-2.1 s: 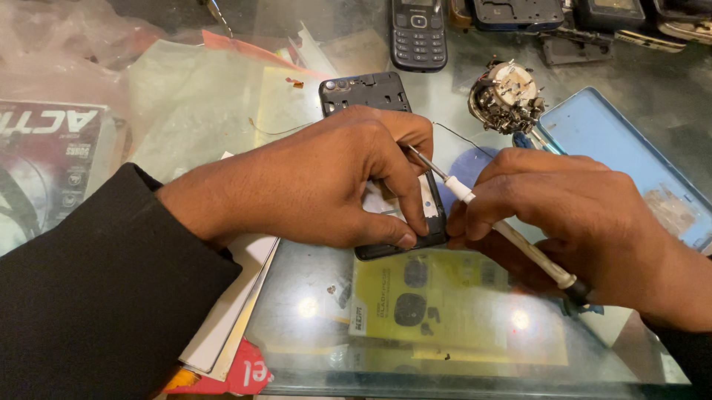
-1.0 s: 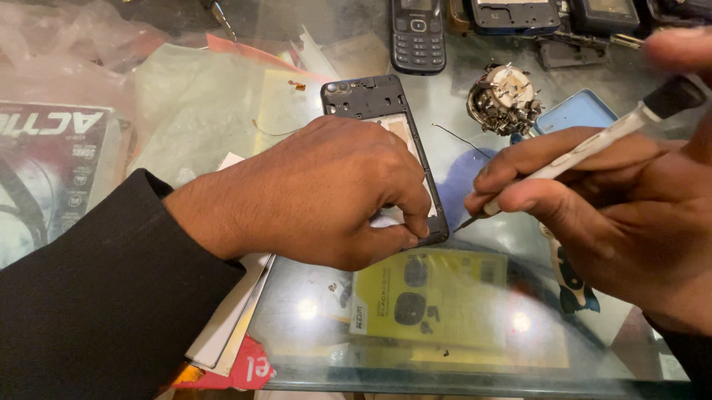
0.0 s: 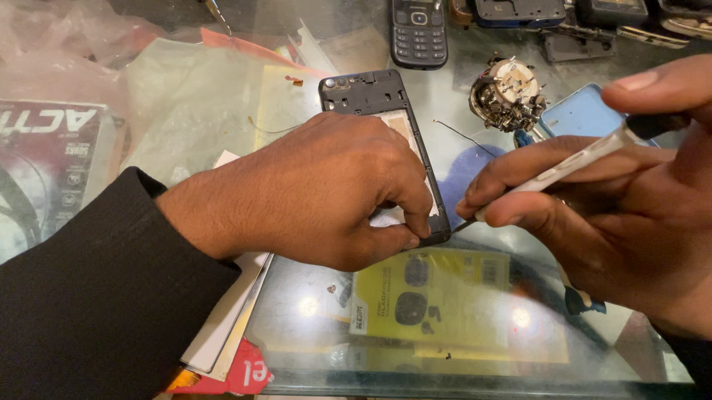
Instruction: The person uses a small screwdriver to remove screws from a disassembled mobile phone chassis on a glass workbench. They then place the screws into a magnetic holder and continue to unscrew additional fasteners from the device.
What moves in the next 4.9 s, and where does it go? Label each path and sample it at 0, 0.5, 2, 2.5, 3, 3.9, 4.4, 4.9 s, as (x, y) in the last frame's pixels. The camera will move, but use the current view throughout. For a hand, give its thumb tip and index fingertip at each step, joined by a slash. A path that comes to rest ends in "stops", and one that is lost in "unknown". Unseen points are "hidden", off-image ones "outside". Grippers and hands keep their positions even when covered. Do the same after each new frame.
white screwdriver with black cap: (560, 171) (543, 186) (544, 179) (552, 183) (556, 182) (539, 179) (521, 183) outside
left hand: (404, 240)/(409, 237) (403, 227)/(408, 225) (404, 236)/(418, 219) (404, 234)/(418, 216) (403, 237)/(418, 219) (402, 236)/(420, 215) (403, 238)/(420, 217) (394, 230)/(429, 217)
right hand: (511, 219)/(548, 133) (572, 164)/(512, 153) (486, 227)/(636, 80) (472, 246)/(668, 75) (470, 244)/(655, 72) (474, 230)/(665, 66) (485, 227)/(624, 115) (627, 82)/(641, 73)

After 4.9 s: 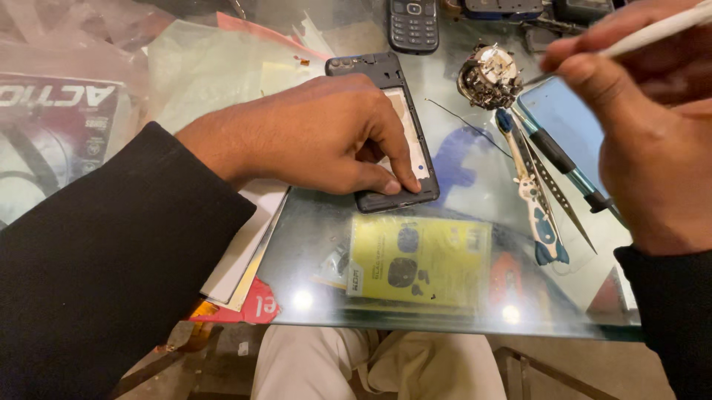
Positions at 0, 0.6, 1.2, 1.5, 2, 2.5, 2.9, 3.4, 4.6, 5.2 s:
white screwdriver with black cap: (651, 34) (664, 65) (639, 70) (645, 73) (625, 79) stops
left hand: (391, 193)/(419, 183) (370, 201)/(425, 183) (367, 209)/(425, 188) (363, 206)/(421, 186) (368, 205)/(425, 186) stops
right hand: (567, 75)/(577, 68) (636, 49)/(618, 59) (611, 57)/(596, 74) (617, 56)/(601, 74) (591, 67)/(582, 79) (590, 67)/(578, 81) (593, 65)/(579, 78) (604, 62)/(585, 77) (596, 58)/(580, 74) (597, 61)/(580, 75)

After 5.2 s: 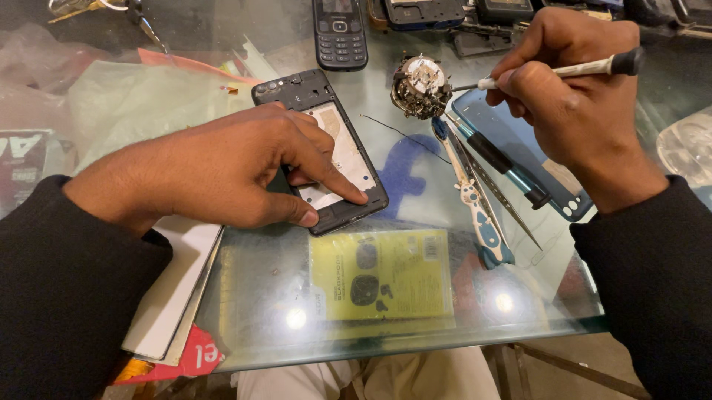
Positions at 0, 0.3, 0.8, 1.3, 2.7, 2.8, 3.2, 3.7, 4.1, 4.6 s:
white screwdriver with black cap: (547, 74) (564, 70) (546, 76) (549, 68) (488, 85) (488, 84) (485, 74) (481, 80) (487, 74) (507, 64)
right hand: (519, 61)/(506, 75) (538, 56)/(521, 74) (519, 63)/(505, 75) (526, 51)/(506, 66) (458, 100)/(478, 94) (457, 98)/(477, 94) (459, 100)/(477, 92) (461, 102)/(468, 90) (470, 93)/(480, 84) (475, 66)/(499, 53)

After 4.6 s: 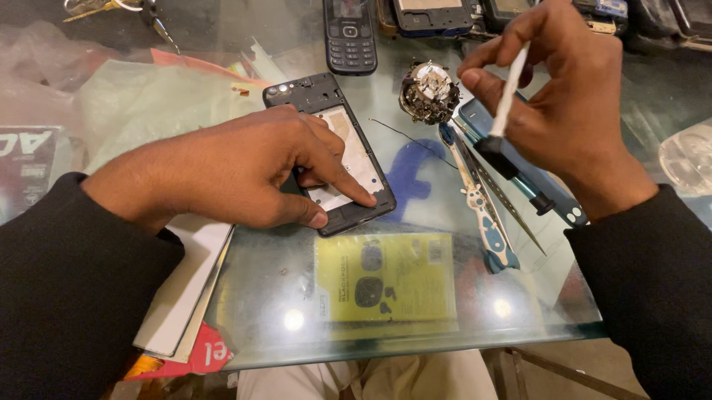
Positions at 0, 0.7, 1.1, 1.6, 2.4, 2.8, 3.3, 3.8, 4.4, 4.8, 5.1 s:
white screwdriver with black cap: (515, 73) (500, 92) (486, 89) (503, 78) (504, 91) (500, 89) (508, 82) (551, 74) (464, 186) (418, 201) (410, 204)
right hand: (483, 74)/(508, 62) (450, 115)/(498, 96) (450, 111)/(478, 97) (465, 96)/(490, 87) (461, 111)/(498, 97) (460, 109)/(490, 100) (471, 94)/(498, 87) (489, 79)/(537, 64) (401, 205)/(443, 181) (372, 224)/(405, 204) (377, 225)/(403, 210)

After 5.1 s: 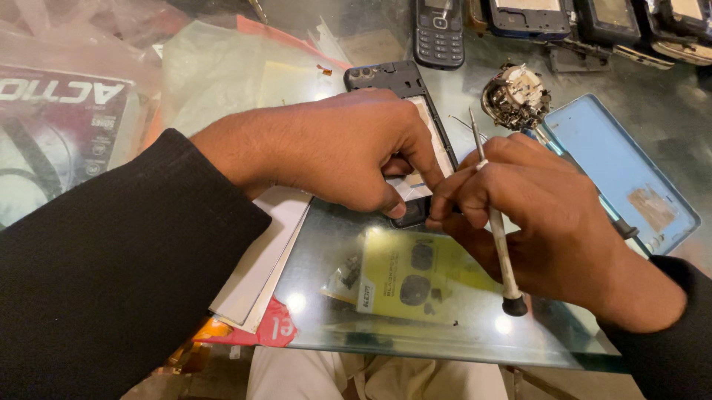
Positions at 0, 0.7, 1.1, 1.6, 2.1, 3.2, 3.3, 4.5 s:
white screwdriver with black cap: (494, 213) (493, 223) (491, 223) (502, 217) (496, 222) (499, 236) (501, 236) (487, 219)
right hand: (447, 228)/(491, 219) (444, 228)/(488, 226) (438, 235)/(477, 223) (446, 225)/(492, 224) (442, 235)/(481, 227) (448, 235)/(450, 209) (452, 234)/(450, 207) (443, 235)/(474, 223)

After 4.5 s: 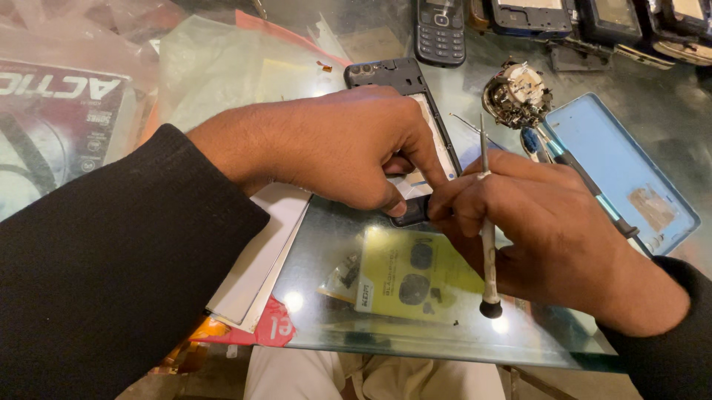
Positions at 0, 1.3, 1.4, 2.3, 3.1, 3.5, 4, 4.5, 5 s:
white screwdriver with black cap: (487, 218) (489, 220) (498, 217) (495, 221) (520, 181) (510, 189) (531, 196) (643, 126) (541, 109)
black smartphone chassis: (406, 141) (407, 142) (407, 141) (407, 141) (393, 129) stops
left hand: (387, 213)/(442, 195) (387, 211)/(446, 195) (387, 210)/(442, 195) (386, 209)/(445, 194) (409, 202)/(456, 170) (406, 201)/(457, 171) (413, 204)/(458, 170) (409, 204)/(461, 164) (408, 207)/(458, 171)
right hand: (443, 234)/(474, 222) (443, 236)/(483, 226) (446, 230)/(488, 224) (447, 232)/(490, 227) (469, 201)/(513, 184) (461, 204)/(505, 194) (475, 199)/(520, 193) (612, 119)/(544, 122) (488, 154)/(612, 38)

